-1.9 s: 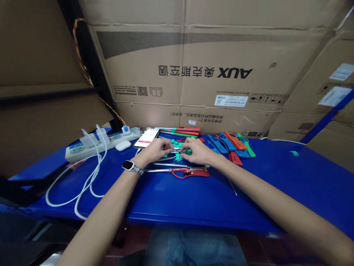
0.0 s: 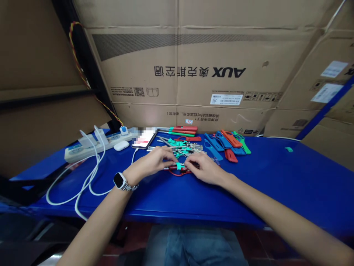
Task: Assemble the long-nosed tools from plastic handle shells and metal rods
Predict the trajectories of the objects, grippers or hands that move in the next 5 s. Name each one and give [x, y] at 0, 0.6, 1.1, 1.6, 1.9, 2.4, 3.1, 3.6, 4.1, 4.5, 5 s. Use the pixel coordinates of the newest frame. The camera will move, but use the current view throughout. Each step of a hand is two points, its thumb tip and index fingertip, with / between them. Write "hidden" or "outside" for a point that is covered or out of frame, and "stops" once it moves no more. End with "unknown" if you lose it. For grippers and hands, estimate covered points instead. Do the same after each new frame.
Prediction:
left hand: [177, 164]/[178, 166] [174, 168]/[175, 170] [176, 168]/[176, 169] [176, 169]/[177, 170] [176, 171]/[174, 168] [175, 175]/[175, 176] stops
right hand: [185, 164]/[186, 170] [193, 173]/[186, 176] [197, 175]/[187, 176] [180, 172]/[182, 168] [180, 172]/[179, 169] [181, 171]/[181, 169] [181, 169]/[180, 168] [181, 169]/[179, 168] [181, 169]/[179, 167] [181, 170]/[181, 166] [183, 167]/[182, 168]

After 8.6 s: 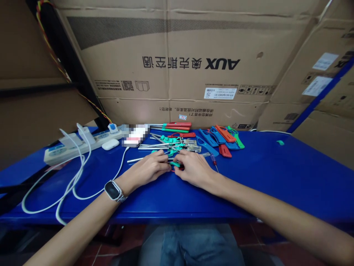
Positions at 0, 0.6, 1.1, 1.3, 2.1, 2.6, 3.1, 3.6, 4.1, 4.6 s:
red lighter body with long metal rod: [173, 168] [174, 168] [174, 168] [174, 168] [181, 167] [178, 167] [176, 168] [174, 167] [175, 167] [178, 166]
left hand: [171, 169]/[170, 173] [171, 170]/[172, 172] [171, 169]/[172, 172] [171, 169]/[171, 172] [177, 173]/[180, 167] [173, 170]/[174, 161] [167, 170]/[170, 168] [162, 168]/[163, 169] [163, 168]/[165, 169] [165, 163]/[165, 160]
right hand: [176, 166]/[175, 163] [177, 166]/[177, 164] [178, 166]/[179, 165] [177, 166]/[178, 166] [190, 165]/[186, 167] [189, 164]/[183, 164] [179, 161]/[177, 164] [181, 161]/[179, 164] [182, 161]/[179, 164] [188, 150]/[184, 151]

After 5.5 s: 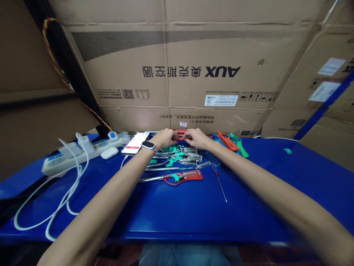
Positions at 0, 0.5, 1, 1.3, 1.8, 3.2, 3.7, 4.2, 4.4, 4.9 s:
red lighter body with long metal rod: [178, 177] [178, 177] [176, 177] [176, 178] [177, 178] [151, 166] [158, 154] [160, 160] [161, 162] [163, 167]
red handle cover shell: [183, 137] [180, 164] [182, 176] [181, 177] [182, 177] [144, 178] hidden hidden hidden [130, 177]
green plastic collar: hidden hidden hidden hidden hidden hidden hidden [198, 147] [199, 146] [188, 159]
left hand: [175, 143]/[176, 141] [173, 161]/[175, 157] [165, 179]/[167, 175] [164, 179]/[166, 176] [165, 180]/[165, 179] [167, 144]/[162, 152] [167, 152]/[161, 159] [174, 163]/[166, 171] [173, 163]/[163, 172] [176, 164]/[169, 172]
right hand: [187, 140]/[183, 141] [184, 170]/[182, 161] [189, 180]/[183, 173] [187, 180]/[183, 173] [187, 180]/[184, 175] [178, 147]/[178, 150] [172, 146]/[171, 145] [197, 143]/[198, 146] [200, 140]/[200, 145] [186, 150]/[195, 156]

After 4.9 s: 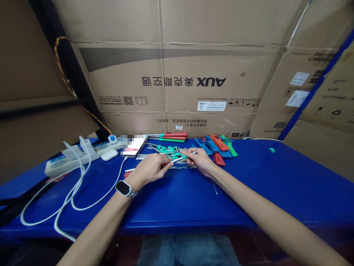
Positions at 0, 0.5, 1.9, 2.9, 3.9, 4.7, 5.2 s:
red lighter body with long metal rod: [160, 166] [165, 159] [165, 158] [168, 155] [172, 179] [171, 179] [166, 180]
red handle cover shell: [131, 174] [163, 160] [164, 170] [176, 160] [178, 178] [177, 178] [175, 179]
green plastic collar: [183, 157] [172, 155] [167, 141] [158, 146] hidden hidden [149, 182]
small screwdriver with translucent purple handle: [213, 185] hidden hidden hidden [210, 173] [182, 151] [173, 156]
left hand: [172, 162]/[166, 169] [176, 161]/[174, 147] [170, 145]/[175, 149] [161, 142]/[161, 158] [199, 165]/[201, 168] [177, 185]/[176, 179] [164, 163]/[163, 167]
right hand: [181, 149]/[189, 155] [171, 153]/[173, 158] [169, 159]/[173, 159] [177, 156]/[180, 170] [207, 164]/[211, 168] [178, 151]/[183, 150] [169, 158]/[170, 157]

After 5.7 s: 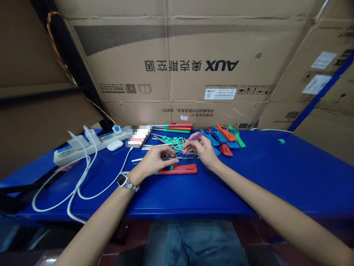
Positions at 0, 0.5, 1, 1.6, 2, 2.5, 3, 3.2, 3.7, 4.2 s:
small screwdriver with translucent purple handle: [191, 142] [193, 141] [190, 143] [201, 141] [202, 141] [199, 143] [195, 144] [193, 144] [192, 144] [189, 142]
left hand: [179, 160]/[176, 157] [179, 158]/[177, 160] [177, 158]/[176, 160] [190, 175]/[188, 165] [188, 172]/[189, 166] [190, 169]/[188, 164] [189, 168]/[189, 163] [189, 169]/[189, 163] [189, 169]/[189, 163] [203, 131]/[194, 134]
right hand: [188, 140]/[191, 139] [188, 140]/[192, 139] [185, 142]/[187, 142] [196, 138]/[199, 140] [196, 138]/[198, 141] [191, 143]/[195, 145] [189, 144]/[191, 147] [187, 146]/[191, 149] [185, 147]/[191, 150] [185, 145]/[186, 144]

